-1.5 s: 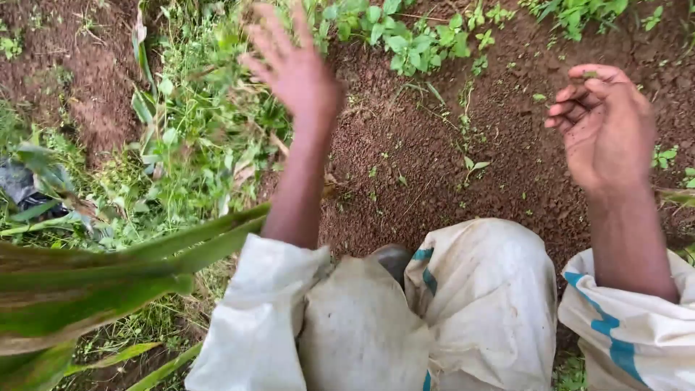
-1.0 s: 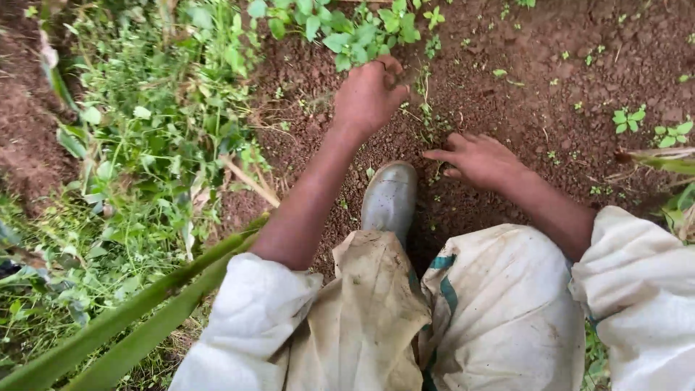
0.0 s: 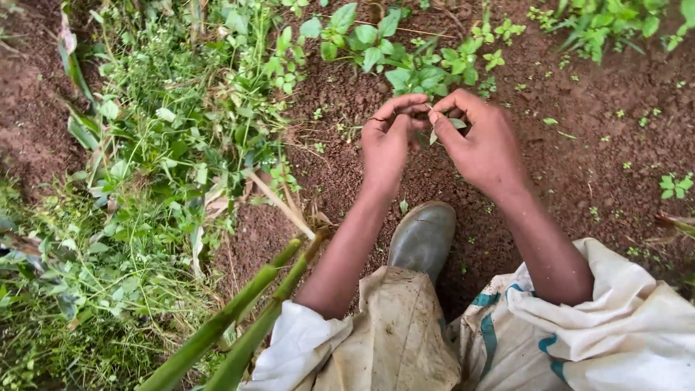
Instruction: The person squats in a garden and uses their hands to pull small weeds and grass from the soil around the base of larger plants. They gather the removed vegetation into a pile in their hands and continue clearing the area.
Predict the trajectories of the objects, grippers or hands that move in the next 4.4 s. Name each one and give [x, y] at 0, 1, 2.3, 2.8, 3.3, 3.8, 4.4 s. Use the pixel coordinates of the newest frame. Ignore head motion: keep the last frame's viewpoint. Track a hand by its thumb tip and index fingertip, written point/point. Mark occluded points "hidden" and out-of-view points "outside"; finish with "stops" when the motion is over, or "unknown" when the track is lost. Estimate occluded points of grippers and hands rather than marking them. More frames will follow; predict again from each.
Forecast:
bunch of leafy weeds: [415, 76] [411, 83] [370, 53] [443, 97] [406, 64] [363, 51] [424, 81]
thin weed sprig: hidden hidden [555, 41] [548, 80] [516, 93] [510, 91] [506, 99]
left hand: [407, 124]/[423, 98] [474, 105]/[496, 71] [362, 101]/[354, 73] [437, 99]/[444, 80] [417, 75]/[421, 104] [377, 50]/[398, 64] [470, 118]/[439, 114]
right hand: [440, 122]/[430, 115] [515, 95]/[504, 86] [553, 75]/[542, 75] [556, 106]/[541, 113] [524, 115]/[512, 121] [509, 115]/[499, 118] [511, 120]/[502, 122]

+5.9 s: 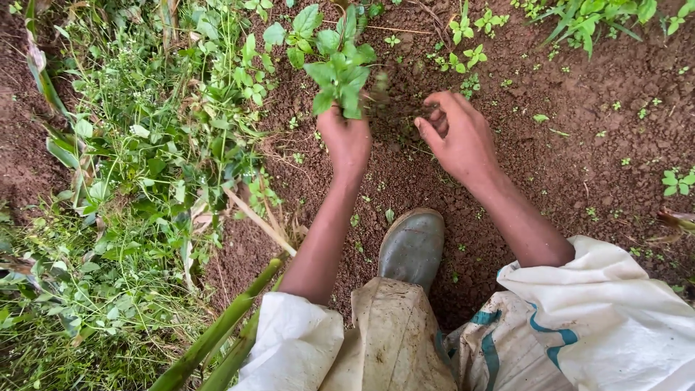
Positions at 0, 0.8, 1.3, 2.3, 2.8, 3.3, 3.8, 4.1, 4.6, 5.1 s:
bunch of leafy weeds: [340, 81] [359, 83] [383, 92] [397, 132] [364, 100] [346, 103] [345, 108] [361, 118] [324, 89] [358, 79]
left hand: [357, 99]/[361, 96] [377, 105]/[381, 116] [387, 121]/[392, 101] [371, 146]/[377, 134] [362, 115]/[358, 90] [339, 122]/[341, 101] [348, 122]/[340, 112] [349, 132]/[346, 122] [351, 101]/[345, 100] [398, 98]/[385, 93]
right hand: [425, 123]/[429, 105] [417, 110]/[415, 115] [434, 99]/[423, 98] [455, 121]/[448, 123] [432, 163]/[420, 150] [428, 166]/[421, 159] [442, 151]/[434, 146] [436, 160]/[429, 146] [433, 173]/[424, 162] [442, 129]/[434, 124]

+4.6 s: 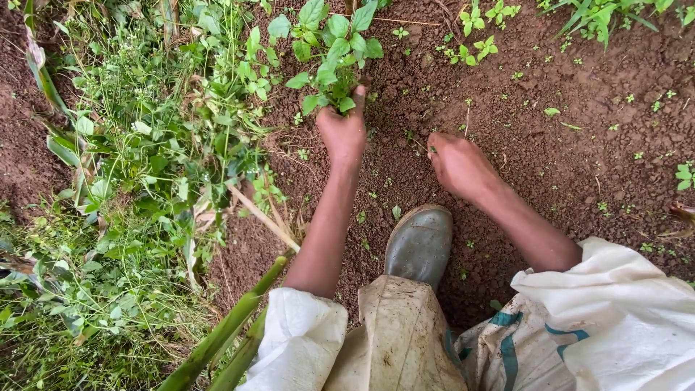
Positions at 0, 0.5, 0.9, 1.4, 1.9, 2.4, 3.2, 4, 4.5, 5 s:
bunch of leafy weeds: [331, 87] [366, 75] [413, 95] [418, 94] [363, 94] [356, 96] [358, 101] [386, 101] [392, 102] [371, 104]
left hand: [359, 98]/[352, 98] [408, 94]/[394, 90] [447, 112]/[441, 102] [444, 120]/[436, 103] [391, 107]/[385, 112] [379, 110]/[381, 113] [386, 118]/[376, 118] [408, 117]/[408, 95] [415, 118]/[416, 106] [400, 123]/[390, 109]
right hand: [442, 171]/[433, 160] [454, 125]/[446, 120] [456, 119]/[448, 109] [461, 114]/[457, 103] [486, 67]/[506, 31] [484, 60]/[482, 38] [441, 74]/[458, 47] [430, 112]/[420, 101] [442, 112]/[431, 101] [437, 95]/[425, 95]

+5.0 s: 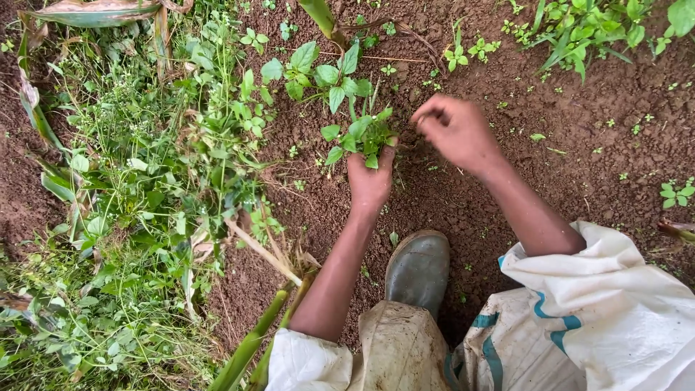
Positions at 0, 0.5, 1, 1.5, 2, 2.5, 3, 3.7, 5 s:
bunch of leafy weeds: [364, 136] [358, 141] [360, 139] [354, 139] [350, 138] [348, 138] [348, 137] [348, 138] [341, 102]
small light-green weed tuft: [467, 53] [454, 56] [495, 33] [486, 47] [472, 53] [437, 78] [453, 56] [431, 73] [492, 88]
left hand: [393, 154]/[382, 139] [389, 141]/[374, 151] [389, 141]/[373, 151] [386, 140]/[375, 149] [382, 139]/[364, 150] [379, 140]/[360, 151] [379, 140]/[357, 154] [378, 139]/[363, 154] [360, 129]/[360, 125]
right hand: [427, 129]/[416, 128] [464, 70]/[456, 54] [503, 45]/[492, 48] [491, 62]/[497, 47] [485, 72]/[479, 83] [439, 90]/[448, 76] [457, 68]/[455, 69] [439, 84]/[434, 73] [488, 103]/[488, 106]

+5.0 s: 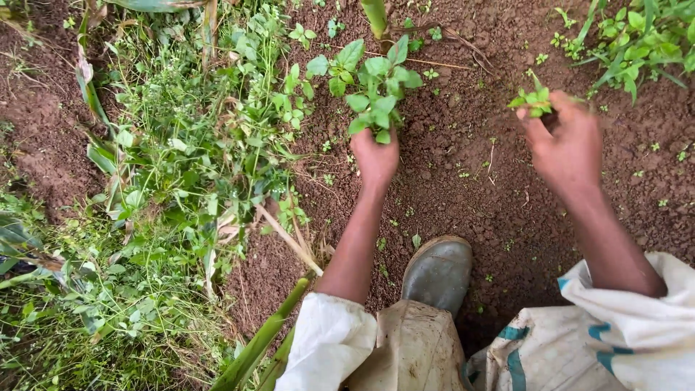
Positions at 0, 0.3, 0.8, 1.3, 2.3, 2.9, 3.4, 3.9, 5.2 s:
bunch of leafy weeds: [378, 100] [393, 74] [388, 81] [349, 86] [299, 103] [336, 51] [342, 47] [387, 95] hidden
small light-green weed tuft: [533, 100] [536, 193] [543, 216] [526, 206] [516, 199] [529, 187] [532, 190] [531, 203] [519, 200]
broad-leaved weed plant: [347, 63] [347, 63] [347, 63] [347, 63] [331, 79] [358, 58] [354, 36] hidden hidden
left hand: [393, 129]/[394, 124] [399, 114]/[390, 89] [382, 121]/[382, 109] [362, 124]/[351, 109] [324, 127]/[313, 120] [361, 78]/[326, 70] [358, 85]/[355, 82] [414, 123]/[418, 120] [338, 152]/[319, 136]
right hand: [528, 114]/[527, 117] [529, 206]/[531, 206] [537, 232]/[561, 204] [520, 221]/[541, 191] [507, 215]/[529, 187] [518, 201]/[538, 177] [529, 211]/[523, 196] [521, 219]/[523, 203] [511, 220]/[525, 193]

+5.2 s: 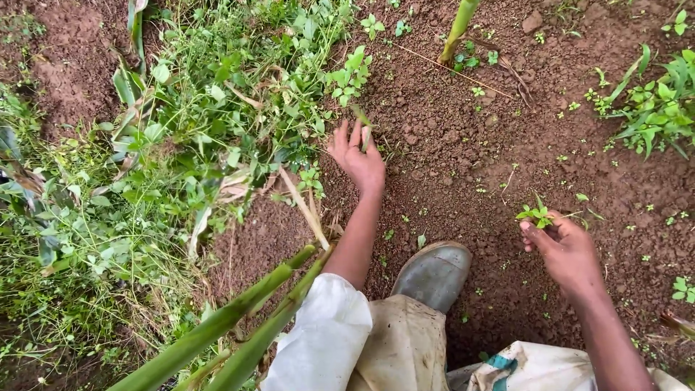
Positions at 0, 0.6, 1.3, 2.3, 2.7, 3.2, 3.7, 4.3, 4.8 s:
small light-green weed tuft: [536, 214] [534, 211] [536, 209] [558, 229] [558, 230] [541, 226] [551, 230] [553, 231] [536, 228]
pale-green leafy weed: [350, 76] [350, 76] [371, 82] [264, 123] hidden hidden hidden hidden hidden
small dark-green leaf sprig: hidden hidden hidden [365, 172] [353, 163] [460, 183] hidden hidden hidden
left hand: [371, 138]/[358, 119] [340, 96]/[362, 92] [378, 91]/[377, 107] [447, 102]/[415, 67] [369, 192]/[368, 151] [445, 172]/[453, 174] [407, 156]/[395, 136] [398, 156]/[404, 153] [403, 169]/[414, 171]
right hand: [527, 229]/[541, 211] [528, 227]/[539, 208] [529, 218]/[549, 203] [549, 243]/[549, 228] [547, 245]/[563, 224] [532, 241]/[545, 219] [544, 245]/[549, 226] [546, 246]/[563, 224] [533, 242]/[551, 220]

